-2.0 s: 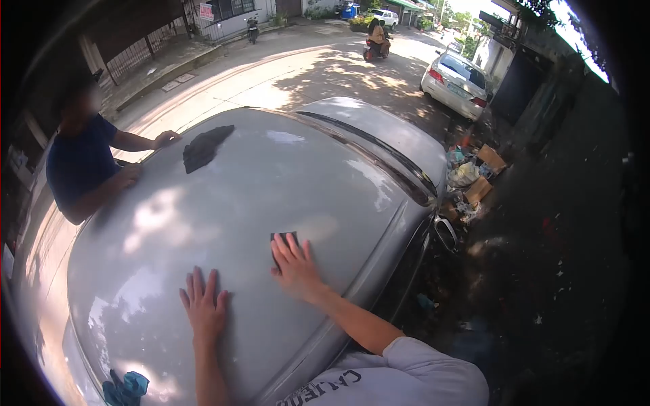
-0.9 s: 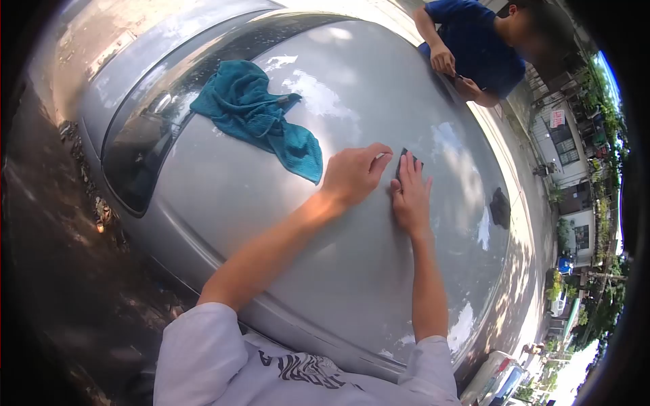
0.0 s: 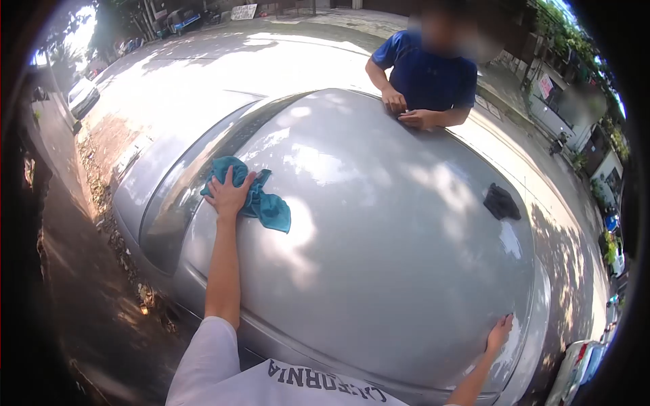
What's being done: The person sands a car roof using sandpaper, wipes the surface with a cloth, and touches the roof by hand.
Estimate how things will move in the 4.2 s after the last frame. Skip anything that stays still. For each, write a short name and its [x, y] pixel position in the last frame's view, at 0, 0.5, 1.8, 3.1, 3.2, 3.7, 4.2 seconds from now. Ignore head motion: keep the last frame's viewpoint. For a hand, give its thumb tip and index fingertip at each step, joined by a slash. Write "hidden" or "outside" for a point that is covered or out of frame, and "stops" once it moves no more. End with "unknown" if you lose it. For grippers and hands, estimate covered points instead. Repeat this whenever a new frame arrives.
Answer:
black sandpaper piece: [505, 322] [497, 378] [492, 375] [491, 349] [469, 334] [331, 171] [239, 183]
teal cloth: [249, 195] [417, 222] [251, 207] [448, 297] stops
left hand: [257, 176]/[230, 167] [441, 224]/[432, 202] [270, 211]/[260, 182] [299, 192]/[288, 172] [244, 179]/[230, 168] [226, 182]/[218, 173] [209, 184]/[201, 175]
right hand: [502, 316]/[509, 314] [495, 370]/[501, 372] [493, 369]/[499, 371] [484, 343]/[495, 343] [454, 333]/[471, 329] [307, 188]/[320, 170] [236, 189]/[243, 167]

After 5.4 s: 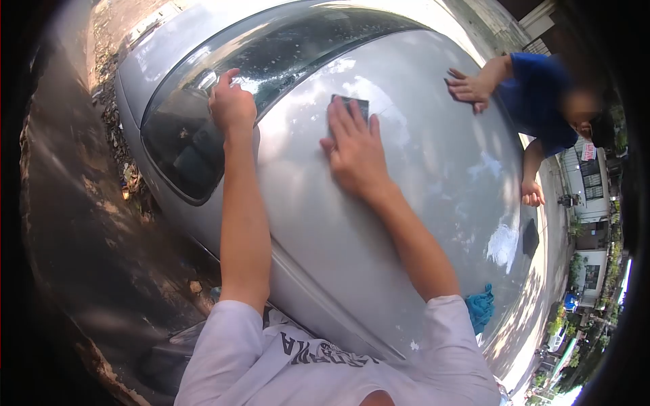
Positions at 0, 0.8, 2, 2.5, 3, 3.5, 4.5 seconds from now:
black sandpaper piece: [350, 112] [421, 155] [396, 182] [396, 134] [471, 229] [451, 370] [453, 372]
teal cloth: [479, 308] [479, 308] [479, 308] [479, 308] [479, 308] [479, 308] [479, 265]
left hand: [235, 87]/[235, 73] [262, 78]/[256, 69] [290, 94]/[271, 72] [279, 95]/[267, 74] [278, 90]/[268, 75] [353, 106]/[331, 78] [504, 264]/[496, 260]
right hand: [331, 141]/[343, 110] [390, 167]/[413, 147] [378, 202]/[399, 173] [370, 144]/[394, 123] [450, 237]/[467, 220] [448, 363]/[455, 364] [451, 367]/[457, 365]

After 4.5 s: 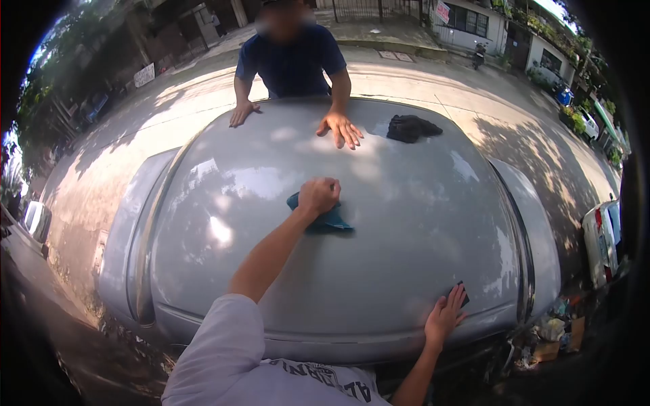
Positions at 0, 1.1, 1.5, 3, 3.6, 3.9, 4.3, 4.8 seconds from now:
black sandpaper piece: [458, 296] [454, 295] [335, 232] [359, 286] [473, 247] [504, 262] [333, 193] [447, 225]
teal cloth: [319, 212] [439, 219] [439, 219] [439, 219] [439, 219] [439, 219] [306, 222] [260, 275]
left hand: [337, 184]/[333, 191] [366, 224]/[359, 200] [173, 223]/[160, 220] [182, 227]/[173, 219] [323, 246]/[316, 223] [188, 229]/[174, 226] [199, 226]/[188, 221] [231, 228]/[222, 215]
right hand: [443, 296]/[458, 286] [437, 295]/[454, 284] [314, 245]/[332, 224] [344, 304]/[359, 281] [461, 241]/[473, 237] [497, 251]/[504, 250] [316, 197]/[321, 187] [425, 222]/[440, 215]

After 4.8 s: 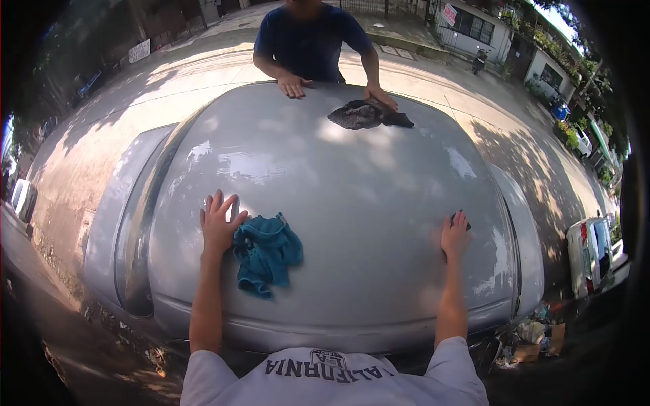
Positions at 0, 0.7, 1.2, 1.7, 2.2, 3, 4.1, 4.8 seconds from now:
black sandpaper piece: [460, 222] [339, 189] [285, 188] [451, 266] [470, 277] [507, 252] [481, 183] [510, 245]
left hand: [246, 213]/[235, 198] [290, 209]/[287, 187] [277, 193]/[273, 173] [283, 198]/[281, 180] [285, 204]/[283, 187] [271, 199]/[259, 183] [270, 200]/[258, 186] [268, 204]/[259, 190]
right hand: [440, 218]/[453, 212] [327, 204]/[334, 184] [286, 198]/[290, 175] [433, 262]/[450, 255] [452, 272]/[468, 270] [500, 239]/[506, 241] [468, 174]/[473, 173] [502, 232]/[507, 237]

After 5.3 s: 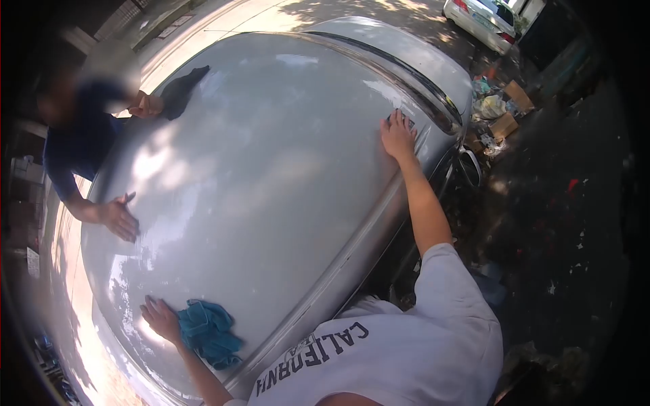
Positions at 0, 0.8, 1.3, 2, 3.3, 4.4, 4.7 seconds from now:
black sandpaper piece: [399, 122] [270, 272] [268, 285] [339, 181] [220, 194] [196, 281] [353, 165]
left hand: [158, 300]/[145, 296] [165, 298]/[159, 287] [161, 312]/[163, 296] [158, 317]/[159, 302] [164, 307]/[157, 295] [169, 303]/[159, 296] [170, 305]/[160, 297]
right hand: [374, 128]/[387, 115] [270, 291]/[269, 260] [271, 297]/[270, 267] [307, 201]/[320, 173] [207, 220]/[212, 191] [211, 301]/[193, 277] [318, 175]/[335, 152]

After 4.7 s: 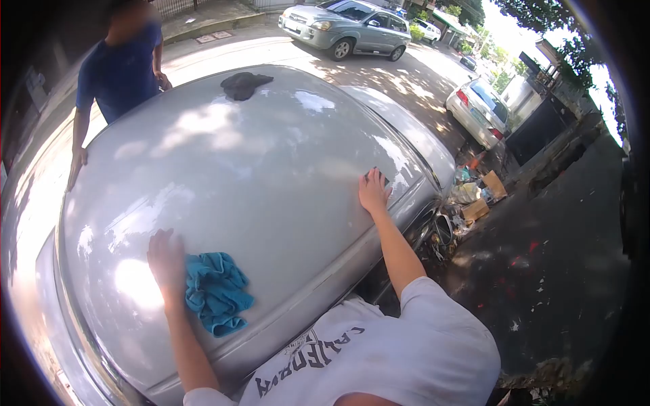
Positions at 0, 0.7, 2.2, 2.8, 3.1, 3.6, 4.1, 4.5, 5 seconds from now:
black sandpaper piece: [376, 180] [358, 156] [109, 241] [77, 236] [76, 276] [69, 247] [101, 209] [147, 209] [91, 256]
teal cloth: [216, 291] [229, 310] [273, 177] stops
left hand: [179, 242]/[170, 230] [237, 321]/[220, 312] [92, 335]/[90, 343] [93, 342]/[91, 350] stops
right hand: [350, 179]/[364, 169] [347, 158]/[354, 148] [123, 266]/[108, 250] [79, 262]/[74, 247] [87, 294]/[77, 283] [74, 273]/[68, 260] [106, 272]/[97, 248] [147, 249]/[139, 226] [99, 285]/[89, 267]

